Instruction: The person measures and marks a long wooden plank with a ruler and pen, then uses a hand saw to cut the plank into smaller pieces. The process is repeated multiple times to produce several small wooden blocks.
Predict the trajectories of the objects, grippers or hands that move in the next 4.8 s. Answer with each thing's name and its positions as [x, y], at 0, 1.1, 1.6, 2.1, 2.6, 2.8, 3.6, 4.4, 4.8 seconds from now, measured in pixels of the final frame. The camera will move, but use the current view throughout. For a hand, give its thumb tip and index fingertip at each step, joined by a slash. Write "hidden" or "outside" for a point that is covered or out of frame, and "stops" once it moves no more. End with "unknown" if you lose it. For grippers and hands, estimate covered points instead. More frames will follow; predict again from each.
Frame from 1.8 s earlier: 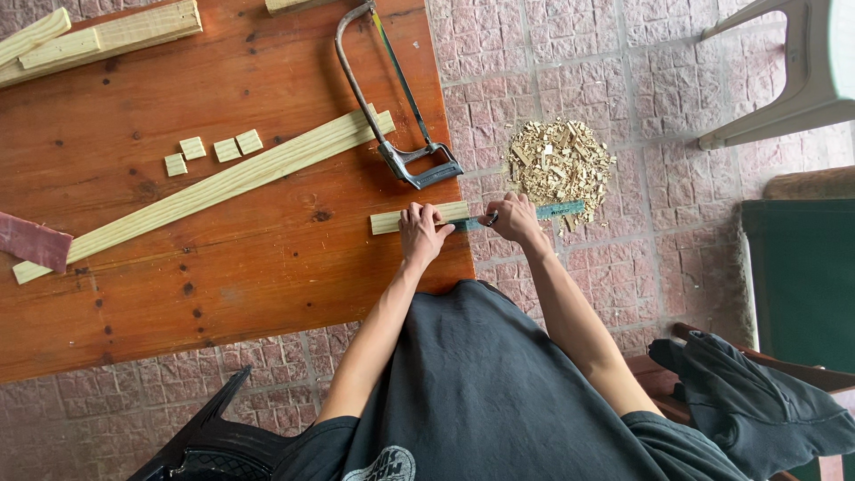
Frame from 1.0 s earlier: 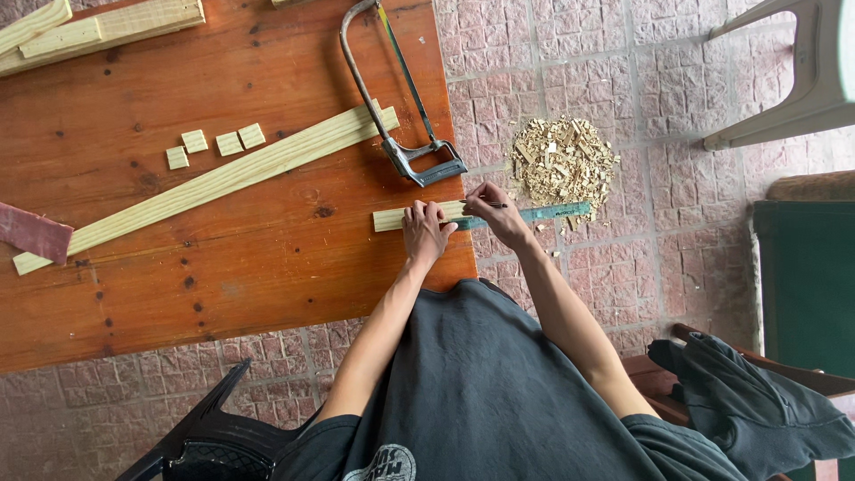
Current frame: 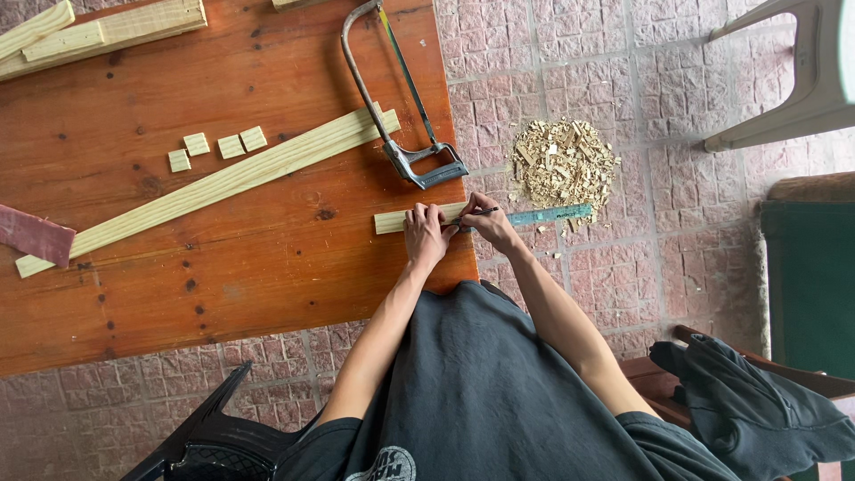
metal hacksaw: [401, 99] [401, 99] [401, 99] [401, 99] [401, 99] [401, 99] [401, 97] [517, 148] [487, 155]
green ruler: [526, 216] [522, 218] [498, 216] [385, 225] [303, 203] [298, 199] stops
dark pen: [477, 214] [510, 214] [484, 215] [361, 221] [307, 225] [309, 224] [320, 220] stops
short wooden plank: [423, 216] [425, 216] [429, 219] [429, 219] [429, 219] [429, 219] [427, 221] [438, 179] [441, 175]
left hand: [456, 229]/[440, 220] [457, 228]/[441, 220] [427, 220]/[419, 218] [309, 233]/[306, 231] [242, 239]/[236, 237] [241, 236]/[233, 228] [413, 239]/[406, 218] [433, 188]/[440, 162] [441, 178]/[446, 154]
right hand: [462, 221]/[466, 217] [496, 213]/[497, 206] [472, 219]/[476, 217] [370, 216]/[369, 215] [311, 226]/[308, 222] [315, 225]/[309, 216] [431, 190]/[421, 173] [518, 200]/[513, 218] [493, 212]/[493, 227]

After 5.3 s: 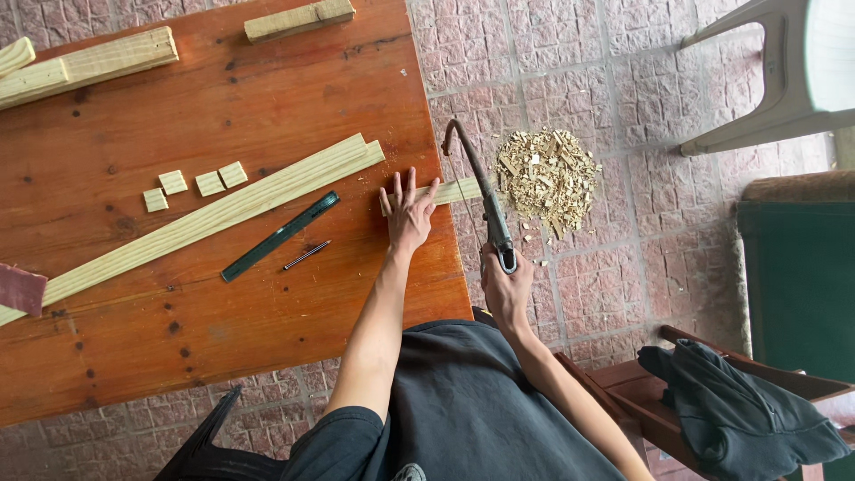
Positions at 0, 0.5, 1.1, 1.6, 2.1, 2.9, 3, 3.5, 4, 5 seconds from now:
metal hacksaw: [481, 194] [483, 194] [467, 153] [471, 169] [475, 175] [464, 152] [470, 165] [468, 167] [469, 164] [457, 145]
right hand: [485, 251]/[484, 270] [489, 247]/[487, 268] [473, 190]/[470, 199] [471, 214]/[471, 229] [477, 222]/[476, 237] [468, 186]/[468, 199] [472, 206]/[471, 219] [468, 208]/[469, 220] [469, 202]/[469, 215] [455, 170]/[458, 182]

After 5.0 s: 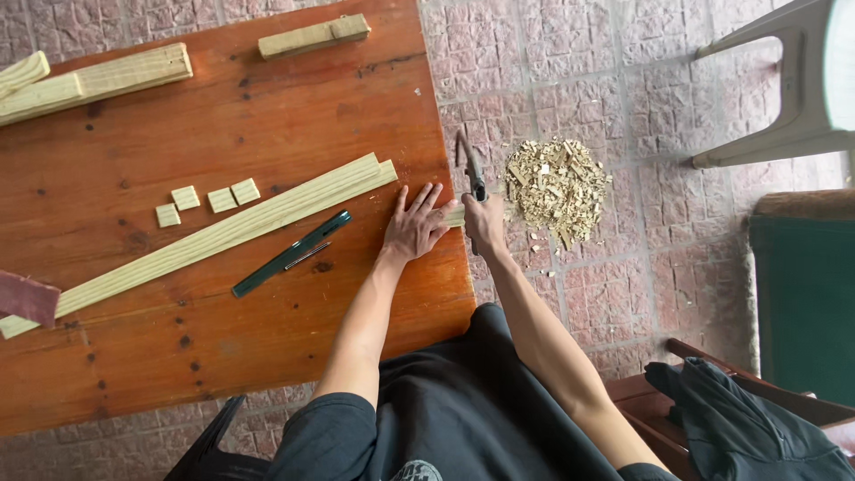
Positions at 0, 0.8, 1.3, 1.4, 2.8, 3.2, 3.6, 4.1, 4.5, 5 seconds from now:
metal hacksaw: [472, 167] [476, 172] [474, 167] [475, 168] [483, 194] [479, 173] [486, 185] [482, 173] [491, 198] [474, 161]
right hand: [470, 194]/[473, 206] [474, 201]/[476, 213] [475, 200]/[475, 208] [476, 201]/[477, 211] [484, 235]/[485, 250] [475, 191]/[477, 203] [485, 218]/[486, 230] [475, 202]/[477, 215] [484, 222]/[486, 237] [474, 189]/[474, 204]

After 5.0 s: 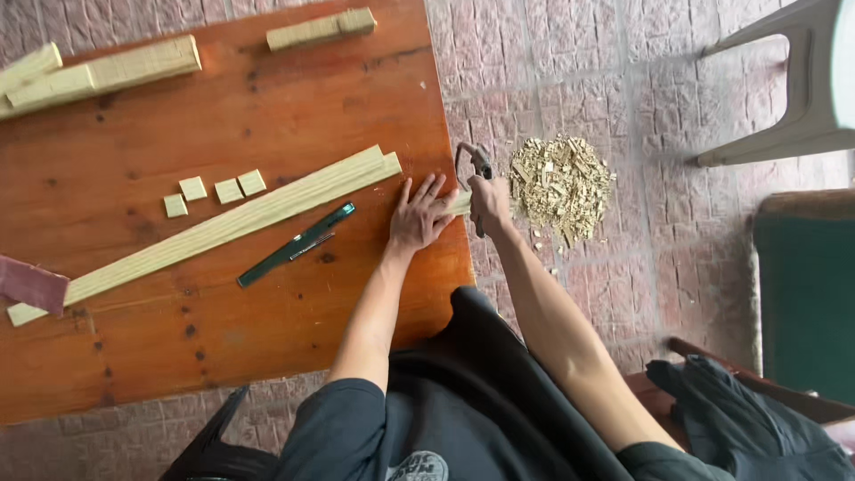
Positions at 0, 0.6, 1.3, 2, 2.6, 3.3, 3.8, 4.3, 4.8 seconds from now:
metal hacksaw: [476, 162] [482, 172] [478, 198] [488, 202] [493, 215] [485, 202] [488, 215] stops
short wooden plank: [440, 208] [442, 220] [442, 241] [445, 238] [445, 236] [445, 240] [446, 247] [445, 239] [441, 235]
left hand: [457, 223]/[461, 198] [459, 227]/[462, 204] [467, 236]/[439, 203] [468, 238]/[442, 202] [466, 235]/[441, 202] [468, 238]/[442, 204] [468, 238]/[442, 205] [465, 237]/[439, 203] [473, 239]/[483, 222]
right hand: [475, 189]/[475, 204] [480, 201]/[482, 216] [474, 226]/[479, 238] [485, 229]/[485, 243] [492, 252]/[492, 266] [479, 231]/[481, 243] [485, 238]/[486, 254] [488, 242]/[491, 255] [486, 250]/[491, 264]

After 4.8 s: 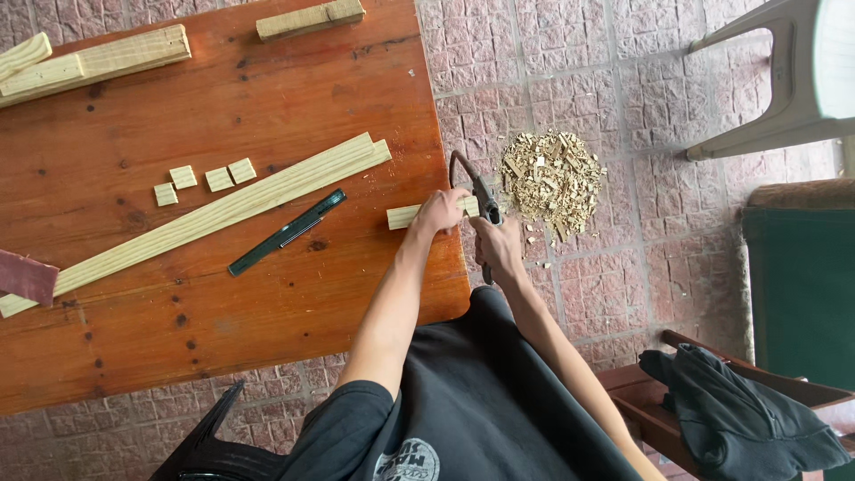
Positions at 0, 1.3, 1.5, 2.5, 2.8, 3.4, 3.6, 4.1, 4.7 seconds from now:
left hand: [464, 216]/[474, 199] [470, 199]/[471, 208] [469, 207]/[470, 215] [472, 197]/[471, 203] [472, 204]/[473, 203] [465, 212]/[467, 211] [470, 211]/[468, 208] [470, 204]/[472, 206] [470, 196]/[471, 201]
right hand: [476, 223]/[480, 236] [476, 207]/[478, 219] [471, 203]/[472, 215] [477, 218]/[479, 234] [477, 196]/[479, 207] [468, 206]/[467, 214] [474, 213]/[475, 224] [477, 202]/[479, 215] [492, 217]/[496, 235]

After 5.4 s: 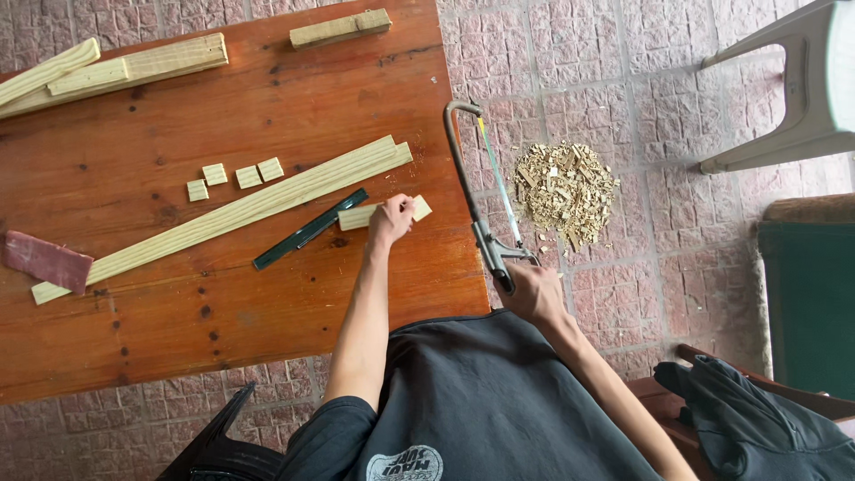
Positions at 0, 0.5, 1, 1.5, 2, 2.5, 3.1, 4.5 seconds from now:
metal hacksaw: [486, 195] [445, 215] [431, 214] stops
short wooden plank: [373, 214] [351, 210] stops
small wooden block: [419, 207] [381, 236] [371, 256] [313, 254] [265, 191] [251, 165] [237, 169] [225, 178]
small wooden block: [270, 168] [270, 168] [270, 168] [270, 168] [270, 168] [270, 168] [247, 174] [226, 182]
left hand: [414, 206]/[416, 210] [378, 239]/[379, 235] [370, 268]/[369, 251] [318, 260]/[323, 245] [258, 220]/[266, 217] [239, 224]/[251, 222] [238, 227]/[249, 224] [293, 253]/[283, 243]
right hand: [498, 284]/[512, 288] [454, 311]/[461, 305] [432, 312]/[431, 296] [328, 276]/[321, 238] [276, 206]/[265, 179] [262, 180]/[257, 156] [249, 183]/[249, 159] [343, 272]/[347, 271]

